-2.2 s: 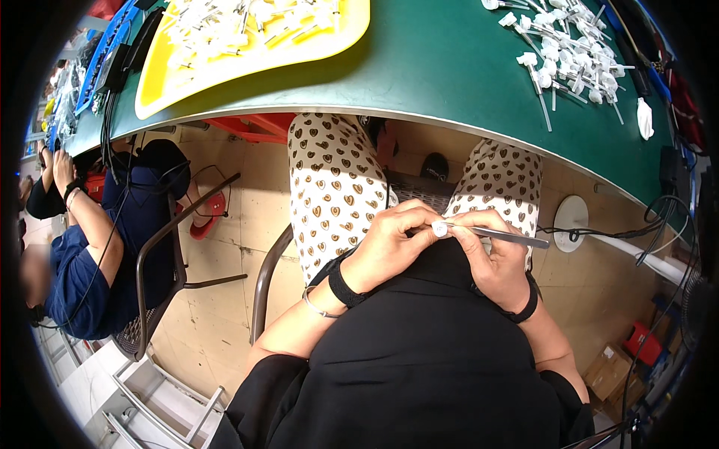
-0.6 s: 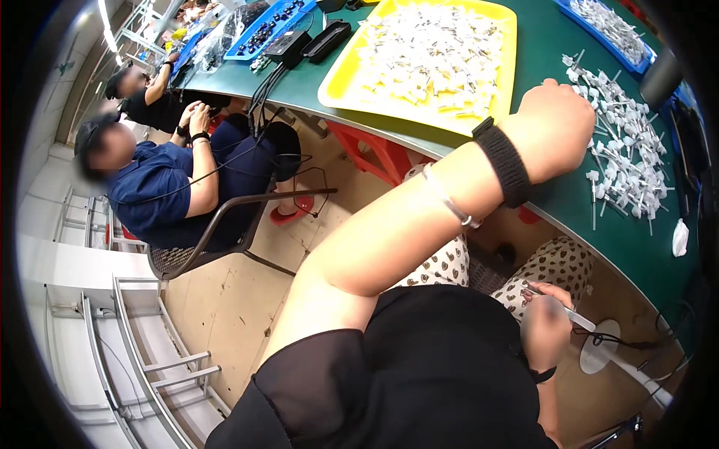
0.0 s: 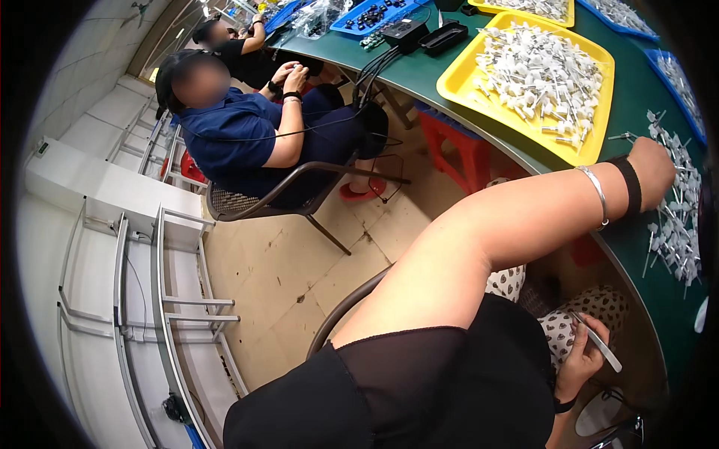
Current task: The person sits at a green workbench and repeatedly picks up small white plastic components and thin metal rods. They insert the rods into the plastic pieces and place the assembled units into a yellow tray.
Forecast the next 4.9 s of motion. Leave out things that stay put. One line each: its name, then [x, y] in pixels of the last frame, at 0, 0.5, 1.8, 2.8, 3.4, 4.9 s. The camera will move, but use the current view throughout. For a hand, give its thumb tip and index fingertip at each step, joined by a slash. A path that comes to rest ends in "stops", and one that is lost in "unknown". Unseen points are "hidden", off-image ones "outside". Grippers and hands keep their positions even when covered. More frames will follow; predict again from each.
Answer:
metal tweezers: [599, 342] [601, 343] [586, 333] stops
left hand: [651, 191]/[653, 185] [646, 175]/[646, 171] [543, 307]/[548, 303] [544, 310]/[548, 304] [544, 310]/[548, 305] [543, 315]/[546, 309]
right hand: [582, 328]/[586, 321] [583, 329]/[588, 320] [564, 317]/[573, 308] [563, 312]/[566, 306] stops

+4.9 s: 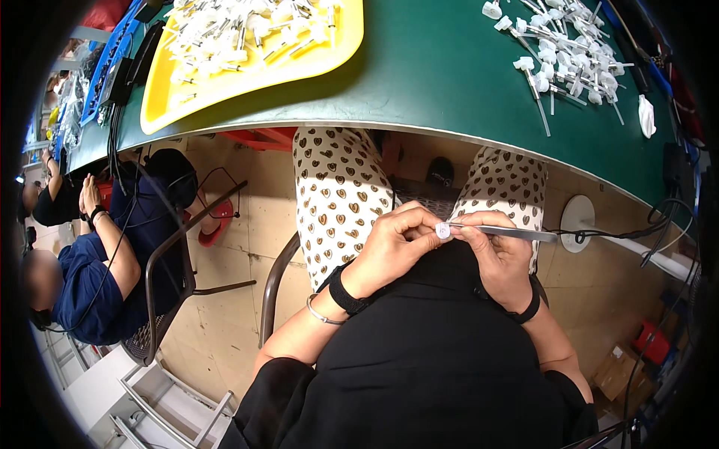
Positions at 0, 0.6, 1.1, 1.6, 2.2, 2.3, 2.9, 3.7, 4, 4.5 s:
metal tweezers: [504, 231] [507, 230] [507, 232] [503, 236] [505, 241] [505, 241] [505, 236] [504, 237] [491, 252] [522, 236]
right hand: [463, 229]/[462, 222] [464, 229]/[463, 223] [465, 231]/[465, 223] [462, 233]/[461, 227] [461, 237]/[462, 227] [461, 237]/[462, 227] [462, 234]/[463, 227] [459, 237]/[462, 232] [452, 244]/[455, 237] [480, 233]/[485, 220]

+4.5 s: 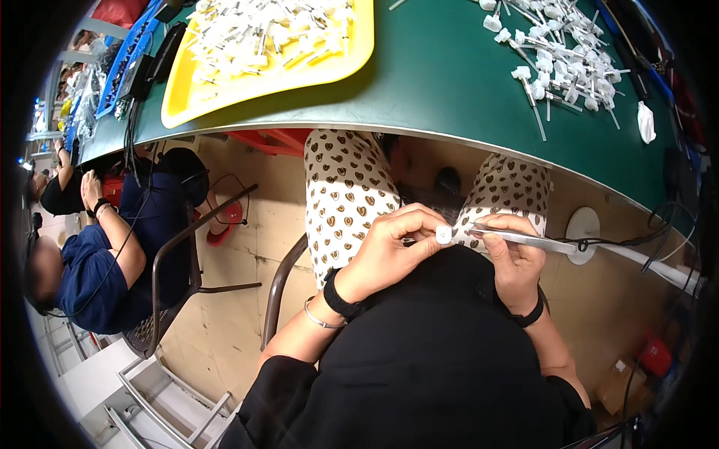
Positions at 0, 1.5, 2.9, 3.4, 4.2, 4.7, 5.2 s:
metal tweezers: [522, 239] [541, 245] [504, 234] [503, 234] [475, 224] [458, 231] [455, 249]
white plastic pump with thin stem: hidden [470, 210] [443, 227] [444, 230] [439, 228] [436, 227] [439, 240]
left hand: [442, 241]/[446, 229] [459, 220]/[469, 187] [442, 229]/[443, 226] [445, 231]/[442, 231] [446, 240]/[447, 226] [427, 218]/[438, 218] [436, 233]/[443, 238]
right hand: [481, 235]/[487, 223] [500, 238]/[504, 221] [462, 232]/[464, 220] [461, 231]/[462, 221] [454, 233]/[443, 226] [448, 234]/[448, 230] [449, 247]/[454, 248]

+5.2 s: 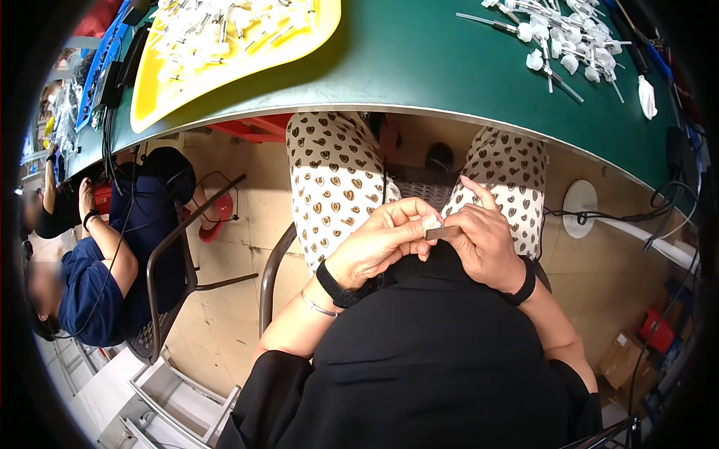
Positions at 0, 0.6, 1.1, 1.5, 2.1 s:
metal tweezers: [449, 232] [465, 218] [452, 199] [447, 198] [447, 191]
white plastic pump with thin stem: [431, 223] [441, 220] [435, 207] stops
left hand: [427, 217]/[435, 221] [441, 232]/[451, 203] [426, 207]/[437, 198] [419, 197]/[436, 203] [420, 198]/[436, 199]
right hand: [442, 230]/[447, 231] [443, 225]/[447, 222] [441, 219]/[445, 224] stops

